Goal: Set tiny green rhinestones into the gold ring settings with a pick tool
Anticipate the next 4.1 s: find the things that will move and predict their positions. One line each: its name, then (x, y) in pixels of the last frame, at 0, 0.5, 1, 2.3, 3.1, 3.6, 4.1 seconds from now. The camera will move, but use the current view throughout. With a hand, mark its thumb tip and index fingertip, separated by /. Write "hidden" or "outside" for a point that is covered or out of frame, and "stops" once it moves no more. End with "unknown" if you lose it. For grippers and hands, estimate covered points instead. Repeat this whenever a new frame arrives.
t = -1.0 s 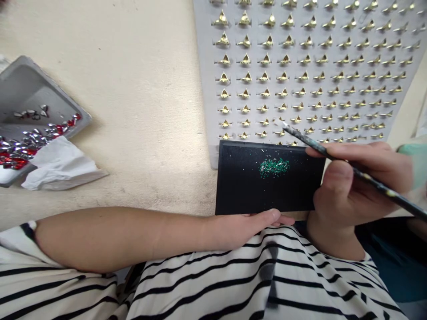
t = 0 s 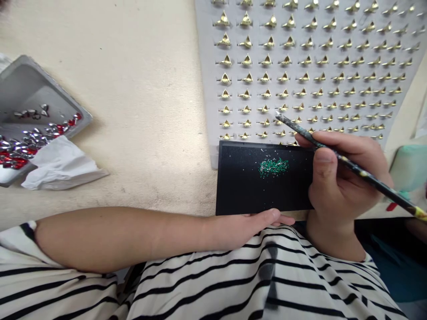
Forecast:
patterned pick tool with white tip: (350, 164) (350, 165) (355, 165) outside hidden hidden (323, 193)
black tray of green rhinestones: (270, 179) (270, 179) (270, 179) (277, 183) (265, 184) (273, 192) (277, 197)
left hand: (278, 207)/(293, 223) (279, 207)/(294, 223) (278, 206)/(293, 222) (286, 213)/(293, 221) (287, 208)/(285, 223) (295, 227)/(303, 225) (293, 246)/(311, 233)
right hand: (316, 155)/(319, 135) (313, 156)/(318, 135) (322, 153)/(324, 134) outside unknown

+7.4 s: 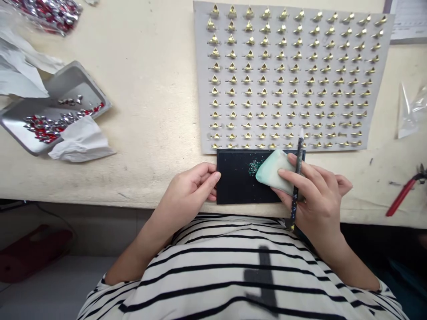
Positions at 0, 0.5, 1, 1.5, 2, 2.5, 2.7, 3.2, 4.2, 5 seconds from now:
patterned pick tool with white tip: hidden (382, 197) (356, 190) (324, 182) (317, 181) (316, 177) (318, 171) (317, 171) (312, 175) (317, 171)

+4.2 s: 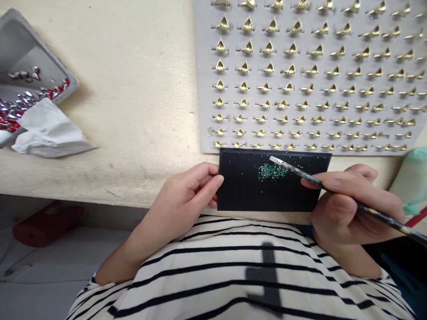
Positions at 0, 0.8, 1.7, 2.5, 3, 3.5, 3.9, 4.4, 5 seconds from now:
patterned pick tool with white tip: (350, 200) (356, 193) (355, 196) (349, 199) (346, 200) (347, 198) (352, 194) stops
right hand: (338, 198)/(345, 184) (346, 193)/(354, 179) (349, 198)/(357, 184) unknown

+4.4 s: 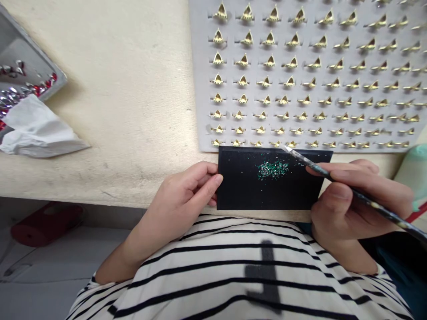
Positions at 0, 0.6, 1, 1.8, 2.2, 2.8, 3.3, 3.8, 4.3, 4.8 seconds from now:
patterned pick tool with white tip: (354, 192) (354, 193) (356, 193) (351, 196) (349, 197) (346, 198) (352, 194) (351, 194) (348, 200) hidden
right hand: (331, 185)/(346, 171) (328, 185)/(345, 175) (330, 185)/(344, 172) (330, 193)/(337, 178) unknown

